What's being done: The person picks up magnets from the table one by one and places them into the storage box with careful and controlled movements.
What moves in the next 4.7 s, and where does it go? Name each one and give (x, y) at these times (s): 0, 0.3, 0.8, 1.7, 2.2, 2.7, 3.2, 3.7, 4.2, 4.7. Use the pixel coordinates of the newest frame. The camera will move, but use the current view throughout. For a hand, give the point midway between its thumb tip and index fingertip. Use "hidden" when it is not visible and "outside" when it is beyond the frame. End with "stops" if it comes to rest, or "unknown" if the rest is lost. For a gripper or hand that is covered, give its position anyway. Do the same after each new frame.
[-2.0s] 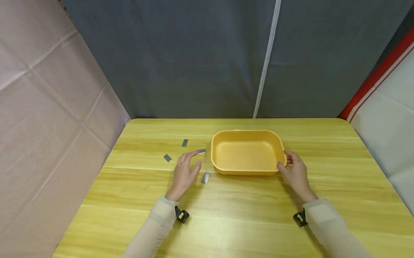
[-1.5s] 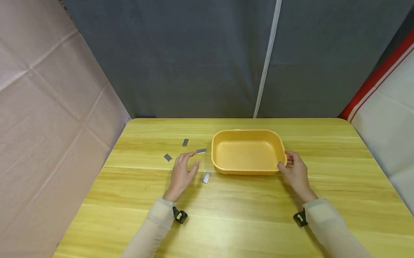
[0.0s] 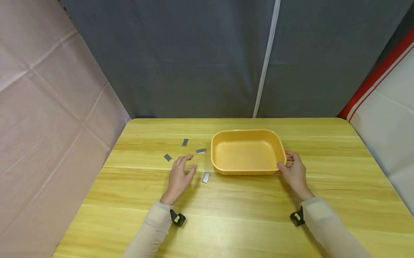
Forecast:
left hand: (194, 162) (195, 163) (195, 164) (195, 168) (197, 169) (201, 173) (206, 181) (208, 179) stops

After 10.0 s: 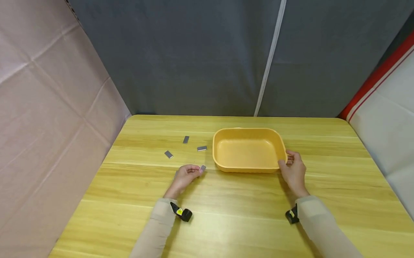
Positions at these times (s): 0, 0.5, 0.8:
small silver rectangular magnet: (202, 169) (207, 162) (210, 156)
left hand: (201, 172) (206, 164) (209, 158)

